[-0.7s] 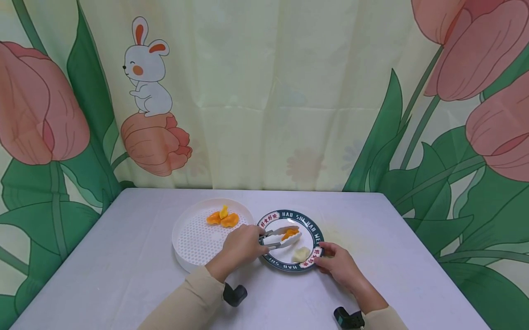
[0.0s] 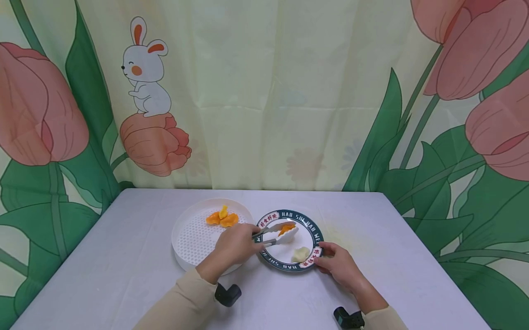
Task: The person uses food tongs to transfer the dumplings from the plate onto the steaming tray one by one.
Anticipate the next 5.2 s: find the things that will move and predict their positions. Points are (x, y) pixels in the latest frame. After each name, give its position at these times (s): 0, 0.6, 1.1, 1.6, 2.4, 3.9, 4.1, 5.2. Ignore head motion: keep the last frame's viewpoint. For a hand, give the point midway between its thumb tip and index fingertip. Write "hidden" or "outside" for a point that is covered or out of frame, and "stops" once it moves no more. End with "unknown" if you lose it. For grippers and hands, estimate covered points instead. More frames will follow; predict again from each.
metal food tongs with white tips: (267, 237) (249, 229) (229, 225) (217, 228) (219, 235) (244, 238) (250, 242) (269, 258)
orange dumpling: (287, 228) (270, 218) (251, 211) (240, 215) (240, 222) (246, 226) stops
left hand: (265, 243) (247, 237) (225, 232) (214, 236) (215, 243) (237, 248) (243, 251) (263, 267)

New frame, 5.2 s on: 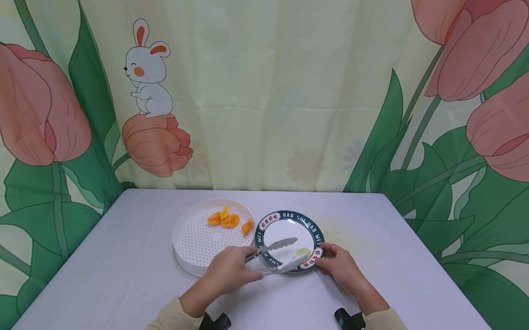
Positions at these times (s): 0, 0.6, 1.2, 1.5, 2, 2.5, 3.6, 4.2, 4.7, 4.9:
metal food tongs with white tips: (269, 258) (270, 262) (269, 262) (269, 261) (270, 262) (270, 261) (234, 233) (205, 230) (204, 236) (204, 237)
pale white dumpling: (302, 254) (302, 254) (303, 254) (303, 253) (299, 252) (302, 252) (268, 219) (234, 218) (235, 224) (239, 233)
left hand: (263, 267) (265, 270) (264, 269) (264, 269) (265, 270) (265, 268) (228, 240) (200, 238) (199, 244) (200, 245)

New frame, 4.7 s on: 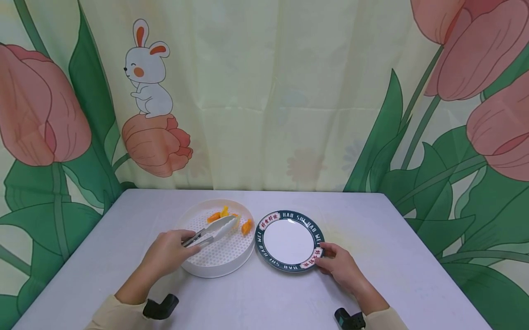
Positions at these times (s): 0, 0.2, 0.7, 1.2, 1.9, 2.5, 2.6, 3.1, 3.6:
metal food tongs with white tips: (203, 236) (204, 237) (210, 237) (222, 242) (244, 253) (255, 260) (255, 260) (261, 269) (257, 268)
left hand: (199, 244) (199, 245) (204, 245) (218, 249) (240, 261) (250, 270) (251, 271) (254, 281) (253, 282)

